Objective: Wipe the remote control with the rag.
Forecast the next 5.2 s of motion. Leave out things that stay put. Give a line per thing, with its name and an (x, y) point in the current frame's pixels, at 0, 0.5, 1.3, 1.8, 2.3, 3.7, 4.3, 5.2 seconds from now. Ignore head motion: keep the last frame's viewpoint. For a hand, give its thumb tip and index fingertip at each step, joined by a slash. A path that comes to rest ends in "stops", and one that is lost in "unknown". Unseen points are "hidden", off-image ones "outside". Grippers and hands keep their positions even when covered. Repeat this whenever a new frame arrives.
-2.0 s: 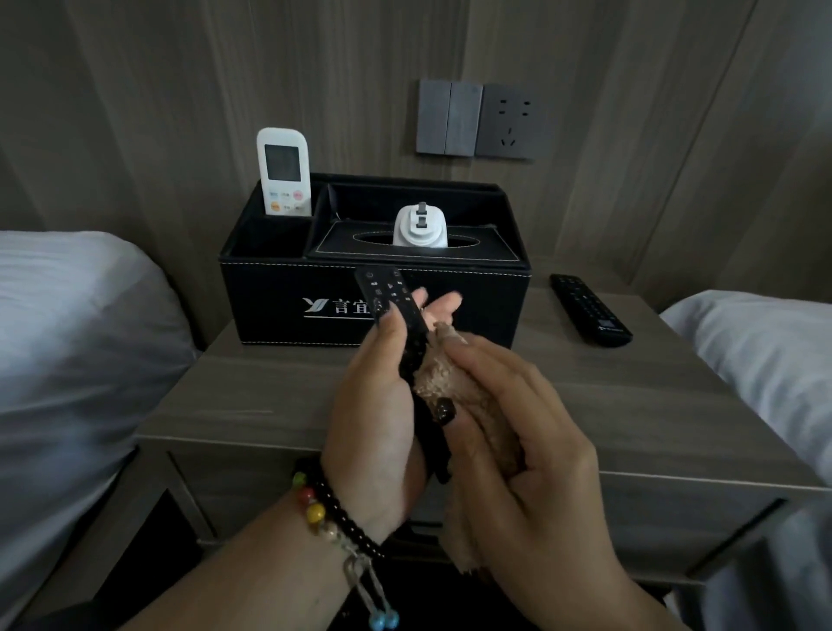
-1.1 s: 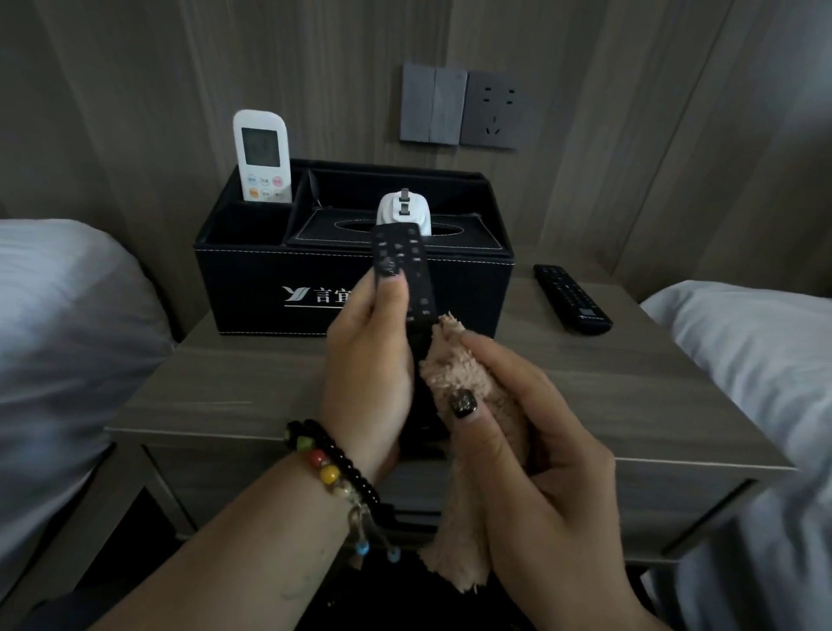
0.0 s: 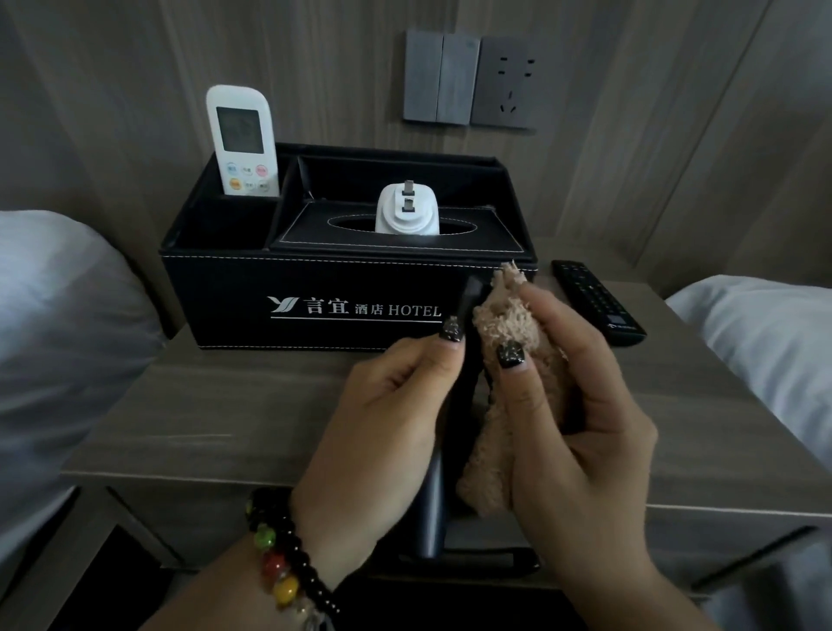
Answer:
slim black remote control: (454, 416) (399, 342) (461, 460) (452, 443) (360, 335) (378, 360) (442, 430) (600, 397)
beige fluffy rag: (504, 390) (439, 459) (546, 359) (500, 360) (353, 460) (415, 418) (526, 403) (729, 424)
left hand: (474, 322)/(502, 356) (372, 273)/(444, 286) (453, 366)/(512, 473) (456, 331)/(489, 330) (333, 271)/(410, 265) (347, 312)/(398, 289) (454, 402)/(476, 328) (617, 453)/(611, 351)
right hand: (513, 357)/(524, 293) (448, 481)/(441, 394) (537, 344)/(551, 271) (499, 349)/(504, 279) (397, 518)/(367, 427) (437, 443)/(426, 361) (544, 367)/(546, 292) (770, 370)/(753, 330)

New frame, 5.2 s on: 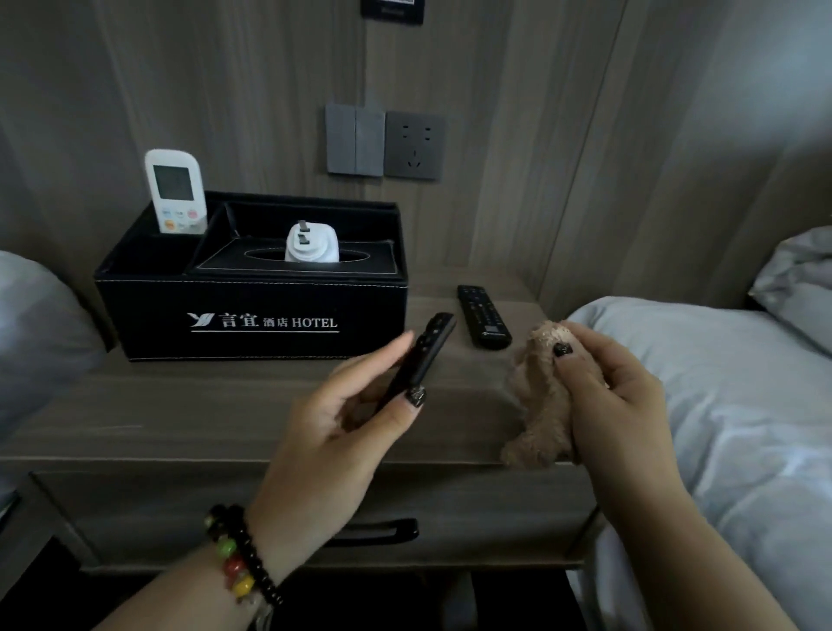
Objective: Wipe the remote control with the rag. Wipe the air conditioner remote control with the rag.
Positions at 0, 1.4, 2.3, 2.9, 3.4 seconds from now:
slim black remote control: (415, 368) (457, 314) (447, 311) stops
beige fluffy rag: (542, 397) (549, 400) (368, 401) (353, 396) (361, 402)
white air conditioner remote: (178, 207) (178, 207) (178, 207) (192, 183) (169, 165)
left hand: (419, 405)/(418, 334) (465, 340)/(458, 300) (196, 281)/(207, 243) (224, 196)/(142, 171) (204, 149)/(158, 122)
right hand: (565, 353)/(553, 324) (575, 350)/(561, 332) (384, 380)/(378, 331) (373, 370)/(373, 322) (376, 373)/(368, 327)

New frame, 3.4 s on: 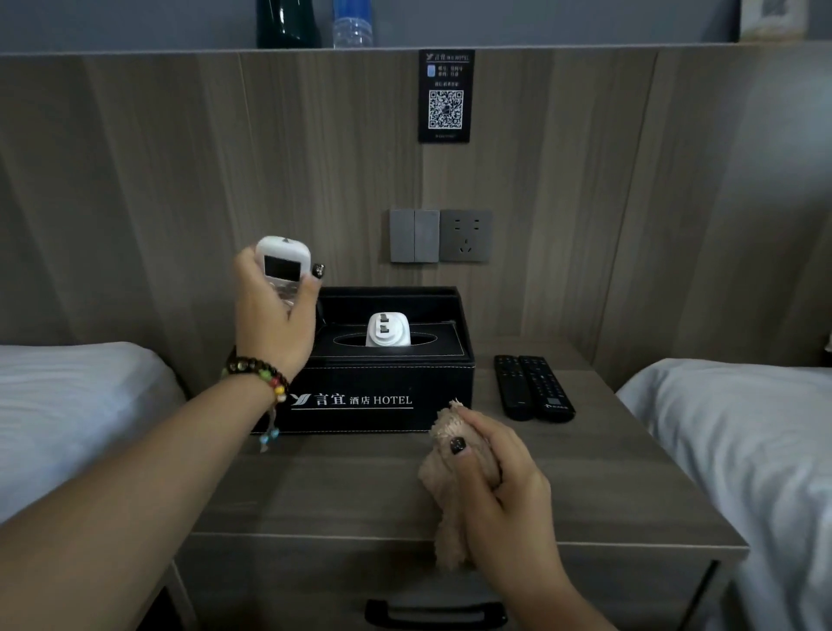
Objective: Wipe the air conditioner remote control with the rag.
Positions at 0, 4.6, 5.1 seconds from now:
beige fluffy rag: (449, 481) (482, 453) (508, 462)
white air conditioner remote: (283, 280) (452, 440) (432, 530)
left hand: (312, 267)/(279, 249) (446, 462)/(461, 424) (486, 533)/(479, 498)
right hand: (458, 452)/(451, 409) (498, 457)/(492, 408) (505, 449)/(496, 401)

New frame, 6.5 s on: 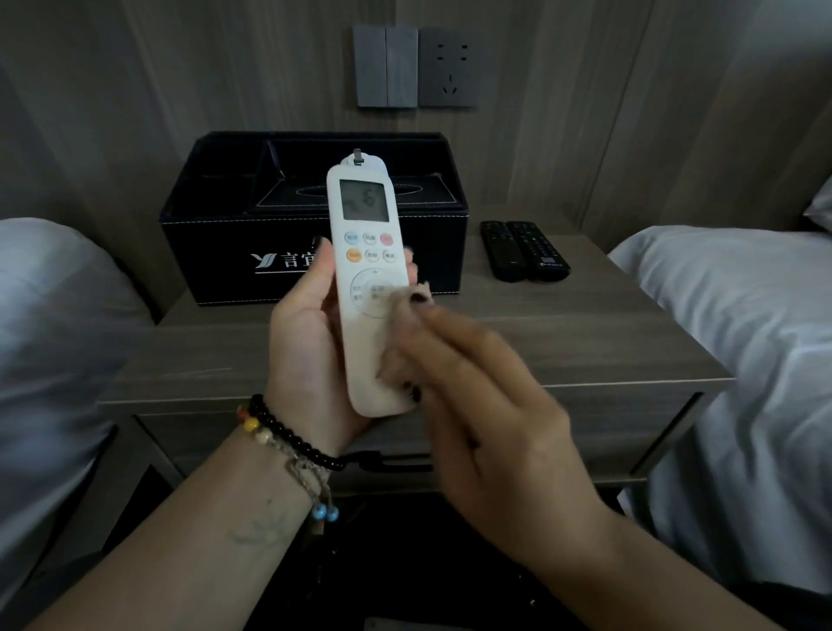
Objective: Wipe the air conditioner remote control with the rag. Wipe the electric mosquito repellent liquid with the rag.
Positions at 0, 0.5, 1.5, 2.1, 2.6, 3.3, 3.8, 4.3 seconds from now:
beige fluffy rag: (406, 338) (432, 309) (549, 300) (640, 371) (742, 340) (717, 342) (669, 353) (607, 339)
white air conditioner remote: (372, 286) (430, 335) (496, 381) (557, 251) (587, 216) (580, 245) (567, 241) (558, 239)
left hand: (332, 239)/(413, 255) (416, 273)/(468, 289) (481, 313)/(524, 340) (566, 207)/(588, 227) (646, 216)/(587, 206) (636, 259)/(586, 215) (584, 266)/(575, 234) (564, 199)/(567, 134)
right hand: (440, 375)/(410, 325) (464, 341)/(448, 292) (542, 294)/(548, 237) (645, 308)/(636, 265) (758, 297)/(749, 265) (740, 302)/(718, 276) (688, 309)/(670, 279) (620, 285)/(607, 257)

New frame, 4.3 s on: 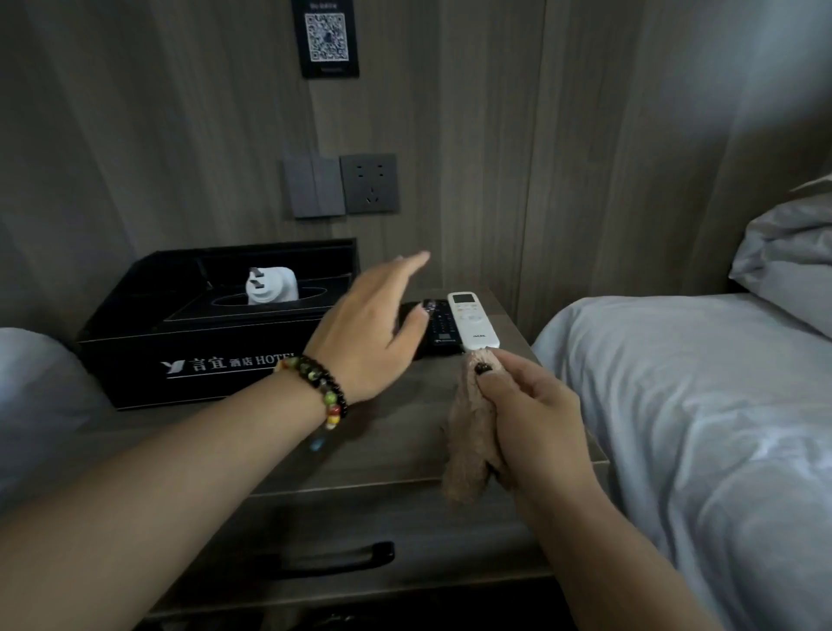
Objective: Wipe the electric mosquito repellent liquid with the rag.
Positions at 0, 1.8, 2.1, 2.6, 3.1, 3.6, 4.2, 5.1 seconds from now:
beige fluffy rag: (471, 429) (313, 416) (265, 406) (311, 413) (314, 428) (326, 489) (345, 482) (336, 469)
white plug-in mosquito repellent: (272, 286) (294, 451) (233, 400) (252, 416) (256, 409) (259, 404) (262, 409) (279, 408)
left hand: (423, 301)/(424, 247) (268, 443)/(323, 423) (251, 400)/(260, 391) (223, 415)/(284, 390) (229, 406)/(277, 389) (271, 437)/(250, 368) (289, 432)/(246, 354) (264, 432)/(302, 391)
right hand: (482, 375)/(463, 351) (330, 436)/(315, 387) (289, 426)/(273, 370) (311, 402)/(305, 351) (312, 402)/(310, 354) (334, 423)/(314, 398) (337, 416)/(297, 411) (338, 411)/(329, 362)

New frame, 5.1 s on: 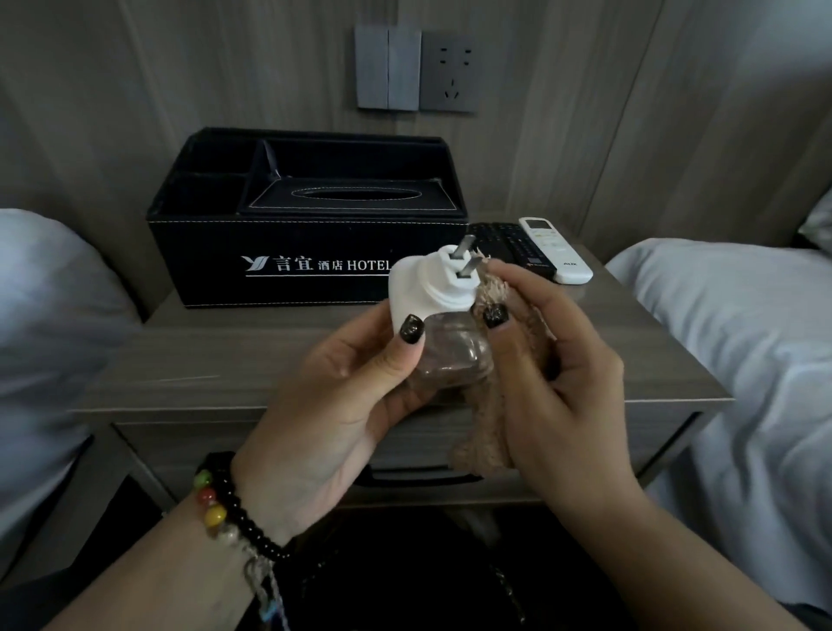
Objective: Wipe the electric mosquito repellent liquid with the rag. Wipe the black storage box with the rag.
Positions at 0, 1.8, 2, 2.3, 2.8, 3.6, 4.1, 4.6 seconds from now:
beige fluffy rag: (494, 384) (404, 380) (439, 380) (446, 412) (573, 431) (626, 363) (632, 347) (569, 336)
white plug-in mosquito repellent: (438, 312) hidden (373, 293) (401, 311) (465, 335) (525, 158) (511, 174) (498, 190)
right hand: (497, 322)/(487, 266) (416, 397)/(410, 334) (443, 377)/(443, 316) (460, 350)/(454, 294) (559, 348)/(541, 323) (631, 292)/(619, 288) (625, 295)/(626, 289) (581, 272)/(566, 269)

